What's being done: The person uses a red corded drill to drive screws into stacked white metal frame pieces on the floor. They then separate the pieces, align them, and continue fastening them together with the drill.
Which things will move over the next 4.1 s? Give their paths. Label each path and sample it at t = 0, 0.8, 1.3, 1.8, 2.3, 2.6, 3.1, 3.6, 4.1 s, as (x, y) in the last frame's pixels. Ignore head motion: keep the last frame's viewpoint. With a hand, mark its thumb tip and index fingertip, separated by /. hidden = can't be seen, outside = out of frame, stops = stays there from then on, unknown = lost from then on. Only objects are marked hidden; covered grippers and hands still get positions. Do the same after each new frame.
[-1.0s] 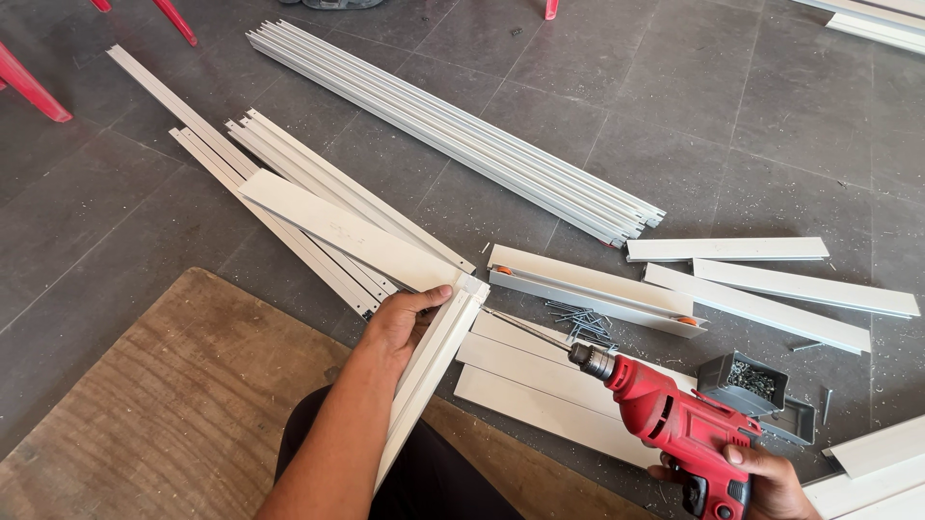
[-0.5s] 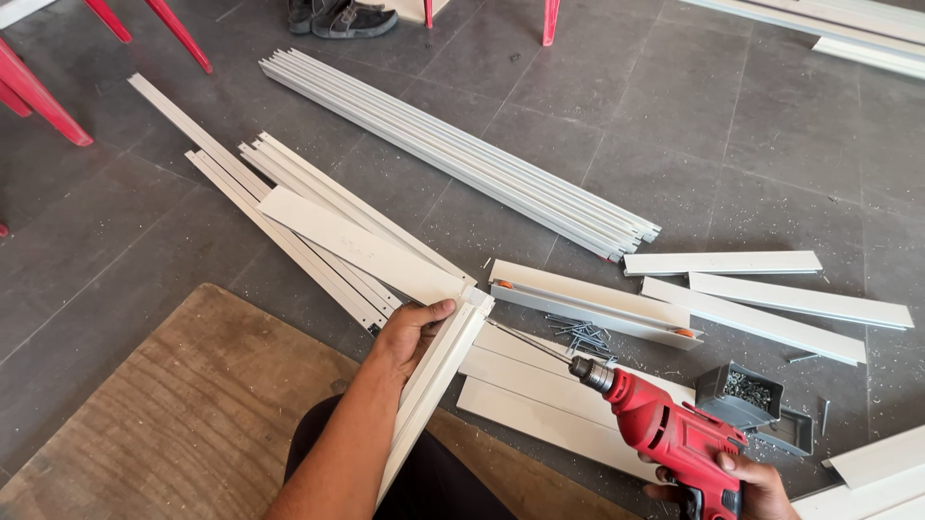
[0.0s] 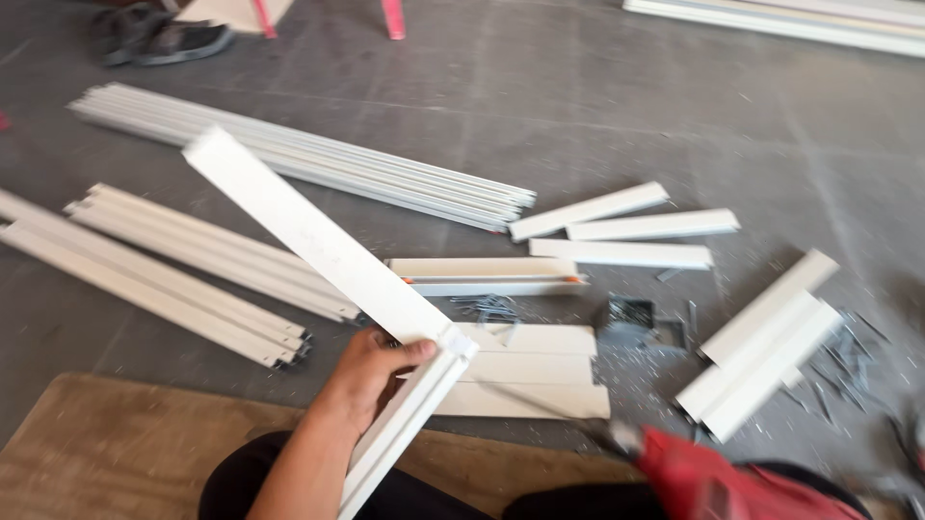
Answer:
red corded drill: (701, 480) outside stops
L-shaped white metal frame assembly: (426, 326) (457, 410) (436, 377) (466, 370) (467, 382) (468, 383) (472, 387) (479, 389) (462, 388)
left hand: (430, 347)/(429, 339) (480, 460)/(478, 418) (483, 429)/(421, 384) (499, 440)/(440, 396) (495, 442)/(441, 410) (499, 440)/(445, 414) (494, 445)/(443, 413) (492, 432)/(449, 412) (477, 431)/(434, 406)
right hand: (693, 455)/(670, 426) (624, 469)/(598, 423) (439, 389)/(465, 371) (456, 408)/(496, 373) (461, 414)/(488, 376) (467, 415)/(491, 393) (467, 410)/(485, 395) (482, 426)/(509, 442) (466, 426)/(497, 438)

